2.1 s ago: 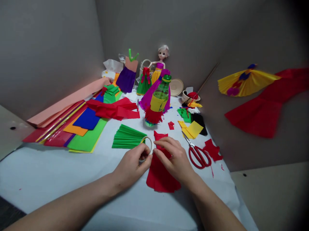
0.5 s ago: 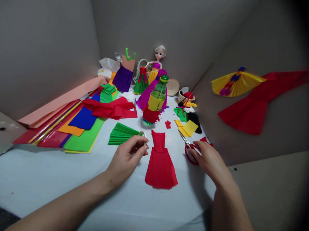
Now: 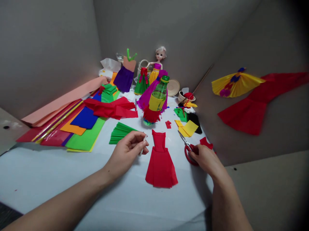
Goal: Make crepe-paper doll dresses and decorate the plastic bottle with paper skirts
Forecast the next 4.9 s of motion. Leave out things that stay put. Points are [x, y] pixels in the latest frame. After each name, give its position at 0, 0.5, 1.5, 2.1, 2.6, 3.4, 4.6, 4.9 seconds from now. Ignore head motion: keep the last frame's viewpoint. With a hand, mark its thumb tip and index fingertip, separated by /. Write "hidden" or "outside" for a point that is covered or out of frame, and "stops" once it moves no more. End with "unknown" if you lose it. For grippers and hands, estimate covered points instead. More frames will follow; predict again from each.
red-handled scissors: [189, 148] [185, 154] [176, 162] [177, 162] [188, 155] [173, 166] [182, 157] [182, 157]
thin white tape roll: [143, 145] [142, 144] [146, 152] [145, 152] [143, 145] [128, 140] stops
small piece of white tape: hidden hidden [151, 145] [151, 146] [167, 136] [148, 151] [150, 148] [150, 147]
left hand: [146, 141]/[145, 138] [145, 140]/[145, 136] [150, 148]/[155, 142] [150, 150]/[155, 144] [147, 142]/[149, 135] [146, 146]/[147, 151] [149, 146]/[149, 149] [147, 148]/[149, 151]
right hand: [192, 151]/[194, 155] [180, 162]/[184, 155] [172, 170]/[178, 166] [173, 169]/[177, 163] [181, 160]/[188, 158] [175, 168]/[175, 165] [170, 148]/[168, 148] [154, 147]/[152, 148]

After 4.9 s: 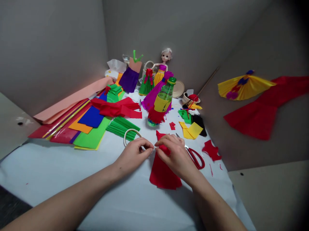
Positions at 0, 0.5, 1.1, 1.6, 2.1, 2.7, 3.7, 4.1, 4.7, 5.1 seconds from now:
red crepe-paper dress with green bow: [163, 168] [163, 168] [166, 164] [166, 164] [166, 164] [166, 165] [169, 165] [168, 165] [169, 161] [166, 167]
small piece of white tape: [155, 148] hidden hidden [163, 135] [163, 135] [163, 135] [161, 136] [161, 136] [160, 131] hidden
left hand: [152, 149]/[154, 151] [154, 149]/[156, 146] [163, 150]/[166, 146] [165, 151]/[165, 146] [165, 151]/[165, 146] [165, 151]/[165, 147] [164, 152]/[165, 147] [164, 152]/[165, 147] [160, 132]/[152, 125] [163, 137]/[155, 127]
right hand: [159, 148]/[156, 148] [166, 144]/[165, 148] [166, 133]/[165, 136] [165, 134]/[164, 137] [164, 135]/[164, 137] [165, 134]/[166, 133] [170, 133]/[169, 133] [167, 135]/[169, 139] [170, 130]/[170, 134] [165, 137]/[168, 132]

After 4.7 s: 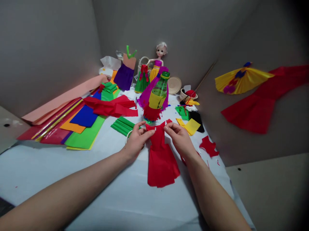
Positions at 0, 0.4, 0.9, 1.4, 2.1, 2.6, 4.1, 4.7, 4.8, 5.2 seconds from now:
red crepe-paper dress with green bow: [161, 158] [158, 165] [156, 174] [153, 173] [151, 174] [150, 170] stops
small piece of white tape: [155, 128] hidden hidden hidden [156, 140] hidden hidden hidden hidden hidden
left hand: [154, 130]/[147, 122] [157, 135]/[149, 124] [157, 141]/[153, 130] [157, 141]/[153, 130] [157, 140]/[152, 131] [154, 134]/[149, 128] stops
right hand: [165, 127]/[165, 131] [159, 134]/[162, 129] [159, 140]/[161, 133] [159, 140]/[161, 134] [161, 139]/[161, 134] [155, 138]/[155, 136] stops

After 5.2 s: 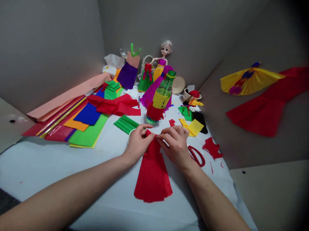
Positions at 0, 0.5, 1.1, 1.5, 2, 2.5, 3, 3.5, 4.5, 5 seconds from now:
left hand: [156, 134]/[153, 128] [156, 135]/[155, 128] [158, 139]/[155, 129] [158, 140]/[156, 130] [160, 141]/[158, 131] [160, 142]/[157, 131] [157, 138]/[155, 128] stops
right hand: [158, 137]/[158, 138] [160, 138]/[162, 130] [161, 138]/[162, 132] [161, 140]/[162, 134] [161, 139]/[163, 135] [162, 137]/[164, 134] [159, 138]/[160, 139] stops

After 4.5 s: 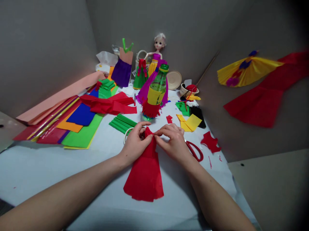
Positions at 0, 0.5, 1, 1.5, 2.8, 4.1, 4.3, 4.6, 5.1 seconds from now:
red crepe-paper dress with green bow: [145, 168] [146, 168] [147, 167] [147, 169] [145, 171] [145, 173] [145, 173] [148, 171] [147, 175]
small piece of white tape: hidden hidden [156, 135] hidden [156, 137] hidden hidden [149, 133] hidden
left hand: [152, 135]/[151, 125] [153, 135]/[152, 125] [155, 135]/[153, 125] [156, 137]/[153, 126] [153, 138]/[151, 127] [152, 139]/[153, 144] [152, 138]/[152, 144] [147, 132]/[147, 137] [147, 129]/[147, 133]
right hand: [156, 136]/[155, 138] [157, 135]/[155, 138] [158, 134]/[158, 125] [158, 137]/[159, 126] [159, 137]/[161, 130] [158, 139]/[161, 130] [158, 138]/[161, 130] [159, 136]/[162, 129] [156, 143]/[158, 134]

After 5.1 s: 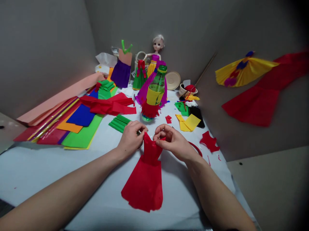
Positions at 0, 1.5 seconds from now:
red crepe-paper dress with green bow: [146, 175] [137, 138]
left hand: [146, 129]/[146, 134] [146, 112]/[138, 112]
right hand: [155, 142]/[157, 134] [153, 112]/[155, 116]

